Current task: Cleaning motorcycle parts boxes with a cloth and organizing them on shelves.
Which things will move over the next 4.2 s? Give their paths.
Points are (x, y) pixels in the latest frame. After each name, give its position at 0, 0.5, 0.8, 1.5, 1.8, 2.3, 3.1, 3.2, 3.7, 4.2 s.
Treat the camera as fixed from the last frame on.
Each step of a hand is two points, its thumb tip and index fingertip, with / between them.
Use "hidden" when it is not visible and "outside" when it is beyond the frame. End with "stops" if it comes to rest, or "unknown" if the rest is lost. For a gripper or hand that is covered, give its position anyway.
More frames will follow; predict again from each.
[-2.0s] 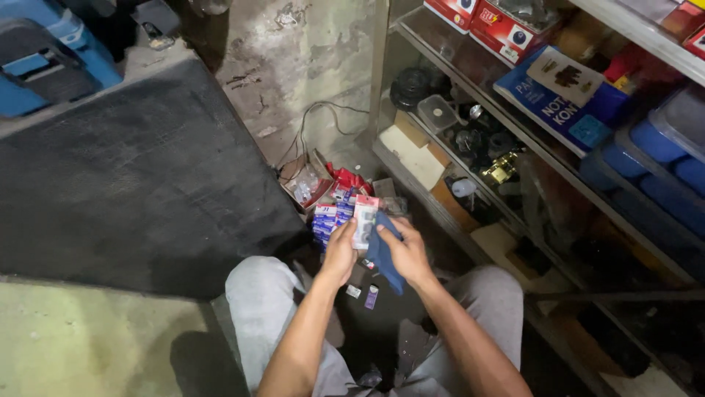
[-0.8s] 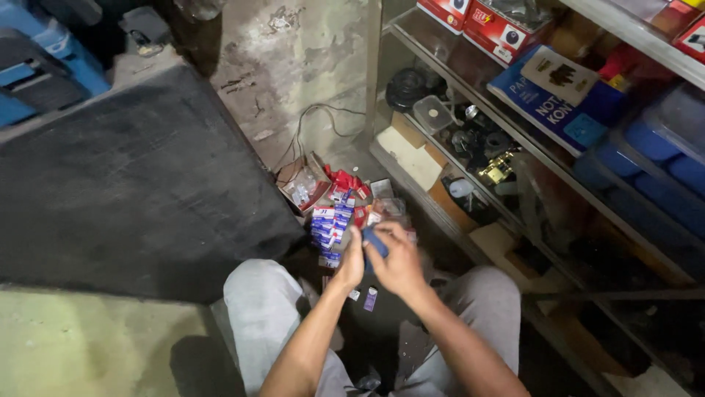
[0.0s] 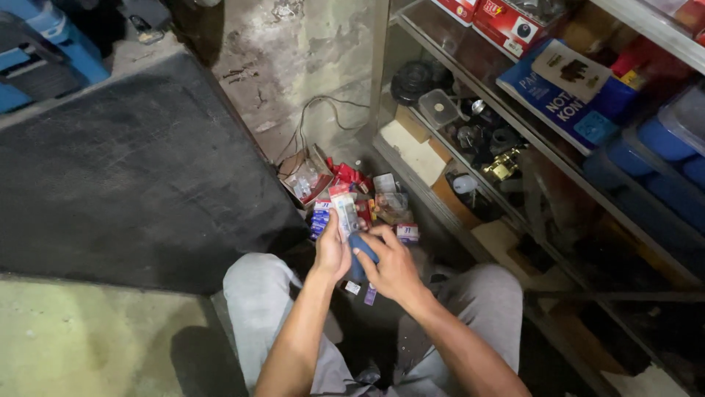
blue cloth: (360, 253) (370, 251) (379, 263) (387, 228) (395, 228) (371, 261) (417, 230) (413, 231) (410, 226) (407, 222)
small clear parts packet with red top: (345, 212) (351, 216) (354, 218) (372, 234) (375, 250) (349, 219) outside outside outside outside
left hand: (333, 211)/(357, 209) (343, 213)/(350, 196) (347, 216)/(347, 195) (365, 233)/(382, 237) (384, 255)/(378, 227) (332, 208)/(340, 199) outside outside outside outside
right hand: (358, 255)/(356, 240) (363, 254)/(370, 239) (366, 242)/(380, 237) (379, 225)/(385, 218) (394, 209)/(397, 206) (360, 248)/(359, 236) (441, 196)/(405, 189) (440, 196)/(407, 193) unknown

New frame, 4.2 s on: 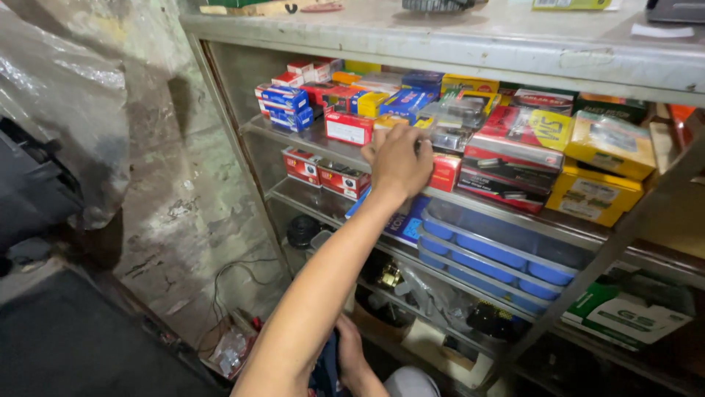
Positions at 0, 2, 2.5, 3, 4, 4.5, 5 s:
blue cloth: (326, 366) (451, 396) outside outside (303, 378) (308, 389) outside
blue, white and red carded parts pack: (330, 349) (330, 349) (330, 349) (303, 328) (291, 372) (284, 381) outside
left hand: (429, 144)/(424, 141) (326, 364)/(315, 353) (316, 348)/(307, 340) (324, 348)/(310, 337) (297, 365)/(313, 375) (288, 394)/(296, 369) outside/(293, 390)
right hand: (317, 376)/(299, 380) (491, 393)/(468, 376) unknown

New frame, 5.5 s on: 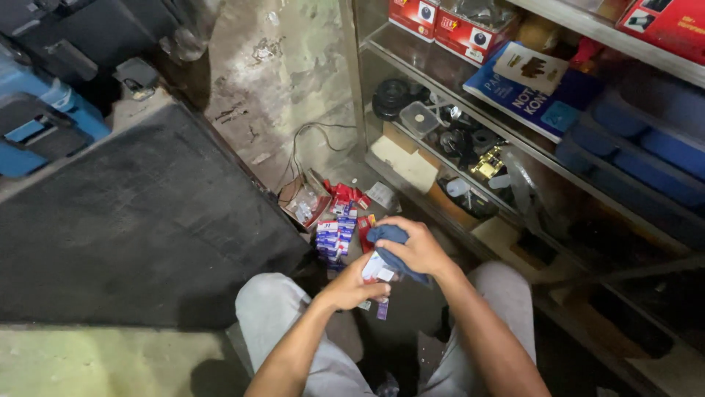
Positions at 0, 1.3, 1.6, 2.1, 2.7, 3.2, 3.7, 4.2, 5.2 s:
blue cloth: (394, 248) (421, 221) (410, 229) (388, 243) (408, 231) (404, 244) (393, 247) (377, 241) (368, 254)
blue, white and red carded parts pack: (379, 268) (374, 286) (353, 259) (349, 250) (354, 250) (339, 244) (336, 246) (337, 251) (327, 239)
left hand: (387, 293)/(388, 262) (365, 301)/(387, 279) (357, 265)/(367, 249) (372, 262)/(363, 235) (370, 260)/(363, 238) (357, 255)/(352, 235) (345, 251)/(333, 229) (356, 251)/(334, 226) (337, 243)/(317, 221)
right hand: (378, 250)/(377, 228) (419, 201)/(427, 186) (411, 210)/(423, 194) (383, 242)/(378, 225) (400, 223)/(406, 207) (403, 217)/(398, 207) (399, 223)/(394, 207) (371, 242)/(369, 222) (362, 257)/(355, 238)

